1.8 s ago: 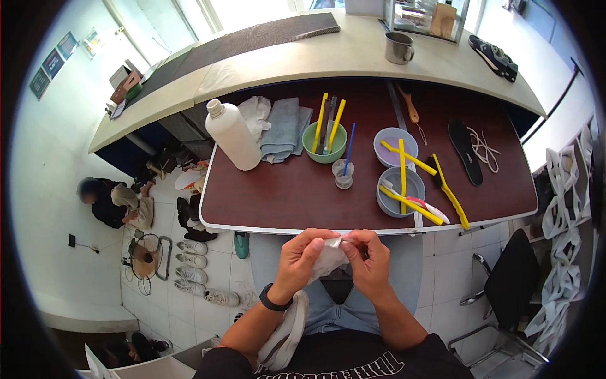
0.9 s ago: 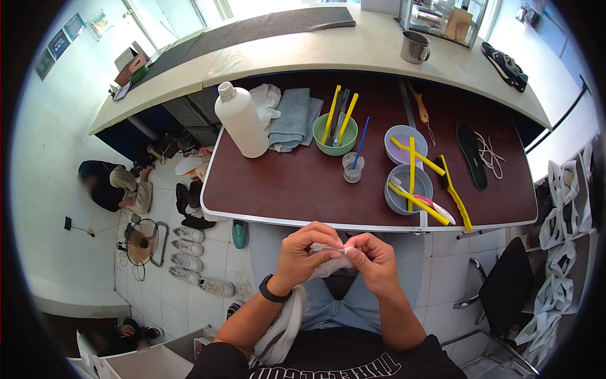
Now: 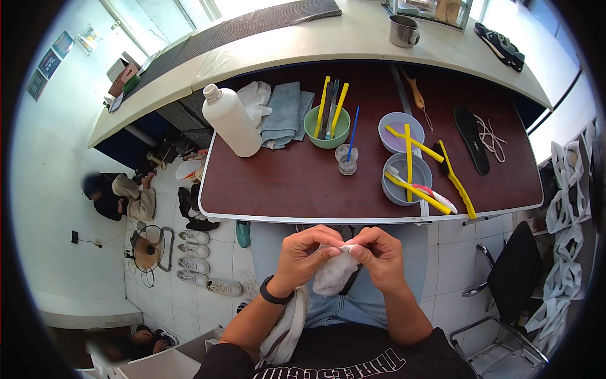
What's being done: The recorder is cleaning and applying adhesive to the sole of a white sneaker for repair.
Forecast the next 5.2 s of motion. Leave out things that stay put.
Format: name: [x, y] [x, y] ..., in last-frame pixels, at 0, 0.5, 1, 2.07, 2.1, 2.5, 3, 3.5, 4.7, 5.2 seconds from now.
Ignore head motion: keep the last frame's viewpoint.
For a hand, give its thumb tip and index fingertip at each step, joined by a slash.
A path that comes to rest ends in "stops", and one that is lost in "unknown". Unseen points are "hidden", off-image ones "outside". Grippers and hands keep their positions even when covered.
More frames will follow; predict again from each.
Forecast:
small white cloth: [333, 273] [335, 276] [328, 259] [318, 276] [317, 274] [321, 257] [333, 280] [287, 283] [335, 265] [350, 275]
large white plastic bottle: [232, 122] [232, 122] [232, 122] [232, 122] [232, 122] [229, 126] [246, 254] [241, 272] [248, 181] [240, 141]
left hand: [338, 252]/[340, 245] [339, 252]/[332, 237] [311, 232]/[301, 206] [243, 124]/[194, 129] [245, 121]/[196, 124] [250, 126]/[209, 115] [273, 268]/[226, 228] [264, 286]/[237, 247] [273, 195]/[229, 155] [271, 186]/[218, 155]
right hand: [350, 251]/[349, 245] [349, 251]/[342, 237] [336, 246]/[331, 241] [320, 269]/[318, 265] [319, 268]/[317, 264] [322, 257]/[322, 251] [324, 253]/[326, 243] [287, 270]/[275, 266] [332, 243]/[330, 233] [353, 261]/[351, 253]

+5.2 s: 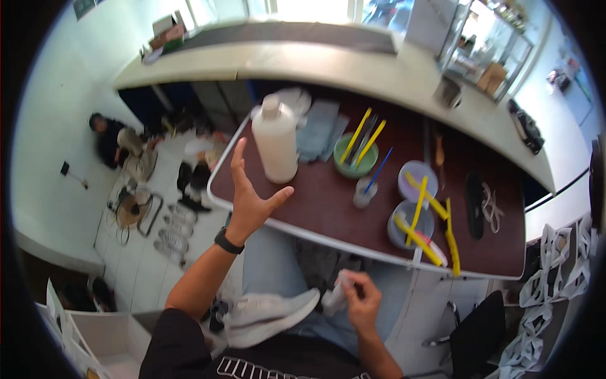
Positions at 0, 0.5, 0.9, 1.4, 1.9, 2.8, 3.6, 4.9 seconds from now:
small white cloth: [335, 296] [322, 286] [330, 276] [334, 285] [343, 286] [324, 291] stops
white sneaker with brown stripe: [268, 317] [274, 307] [287, 290] [290, 294] [312, 298] [303, 290] [309, 288] [318, 294]
left hand: [289, 193]/[247, 146] [283, 323]/[285, 279] [295, 304]/[274, 246] [258, 270]/[293, 263] [279, 275]/[307, 267] [265, 266]/[290, 260] [275, 277]/[295, 264] [288, 281]/[305, 268]
right hand: [342, 283]/[342, 276] [331, 277]/[330, 268] [335, 275]/[334, 263] [338, 284]/[338, 275] [345, 290]/[347, 284] [329, 297]/[332, 289] [326, 298]/[331, 290] [330, 295]/[334, 289]

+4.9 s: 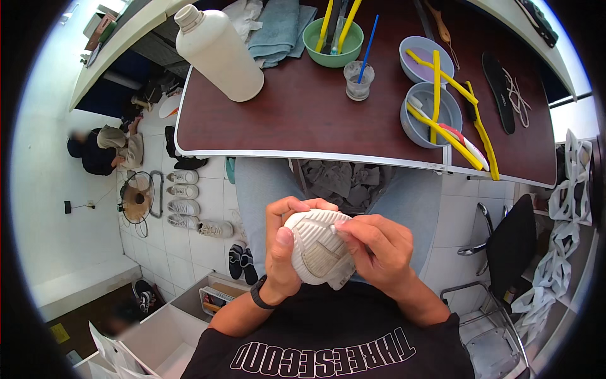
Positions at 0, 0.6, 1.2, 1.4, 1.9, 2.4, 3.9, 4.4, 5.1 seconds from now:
small white cloth: [335, 226] [336, 235] [339, 226] [331, 238] [348, 227] [338, 234] [350, 224] stops
right hand: [346, 232]/[348, 225] [357, 235]/[348, 227] [355, 235]/[348, 225] [350, 236]/[343, 227] [356, 230]/[357, 223] [344, 238]/[347, 232] [356, 234]/[355, 228] stops

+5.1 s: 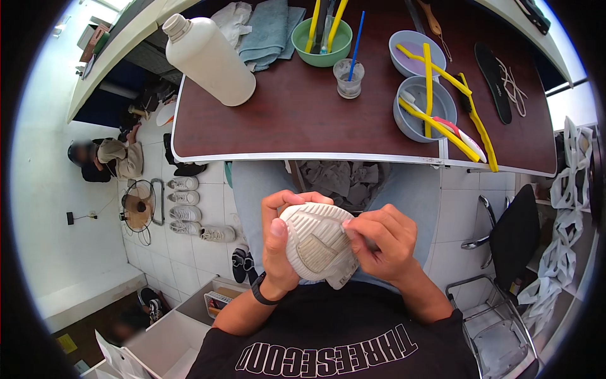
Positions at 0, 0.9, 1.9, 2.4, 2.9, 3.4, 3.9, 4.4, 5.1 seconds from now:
small white cloth: [344, 226] [334, 241] [337, 240] [344, 223] [346, 214] [334, 212] [335, 211] [330, 229] hidden
left hand: [275, 221]/[299, 197] [275, 215]/[297, 193] [276, 199]/[300, 184] unknown
right hand: [350, 228]/[351, 224] [342, 237]/[343, 233] [345, 241]/[346, 236] [352, 227]/[353, 220] [355, 217]/[358, 211] [346, 220]/[344, 211] [348, 220]/[344, 209] [345, 236]/[341, 227] [337, 226]/[331, 215]

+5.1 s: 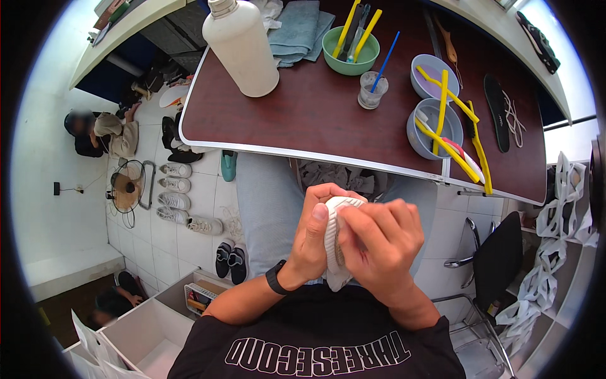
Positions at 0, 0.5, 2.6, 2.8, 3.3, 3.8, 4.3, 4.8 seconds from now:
white sneaker with brown stripe: [336, 240] [333, 242] [282, 284] [285, 289] [282, 285] [280, 284] [280, 281] [286, 286]
left hand: [315, 203]/[342, 193] [316, 203]/[340, 195] [227, 255]/[278, 205] [231, 260]/[283, 208] [228, 253]/[279, 208] [226, 250]/[276, 205] [224, 247]/[274, 203] [228, 250]/[281, 205]
right hand: [348, 226]/[346, 214] [345, 217]/[345, 209] [314, 308]/[313, 308] [314, 305]/[312, 305] [311, 302]/[310, 301] [310, 300]/[311, 299] [310, 300]/[309, 298] [317, 304]/[315, 305]

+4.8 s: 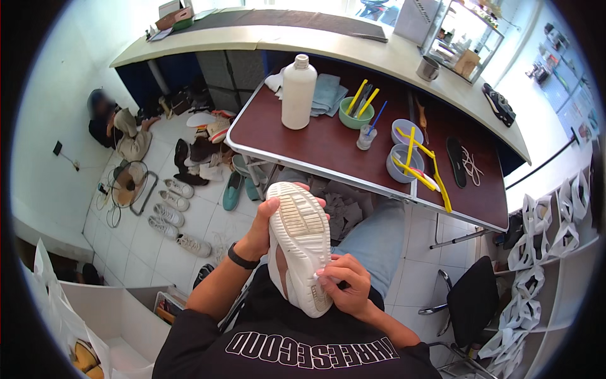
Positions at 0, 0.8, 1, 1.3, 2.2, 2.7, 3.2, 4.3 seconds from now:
small white cloth: [316, 276] [359, 265] [337, 260] [322, 265] [321, 267] [323, 290] [319, 296] [320, 298]
white sneaker with brown stripe: [301, 246] [303, 246] [306, 249] [312, 250] [314, 251] [312, 252] [309, 255] [301, 247]
left hand: [274, 196]/[307, 188] [271, 207]/[321, 191] [272, 208]/[322, 193] [286, 209]/[330, 197] [293, 207]/[332, 199] [285, 196]/[324, 198] [279, 194]/[320, 196] [262, 189]/[312, 187]
right hand: [318, 279]/[320, 272] [359, 260]/[365, 253] [345, 265]/[345, 256] [330, 270]/[328, 263] [332, 273]/[326, 261] [340, 295]/[329, 286] [336, 305]/[327, 293] [336, 307]/[327, 295]

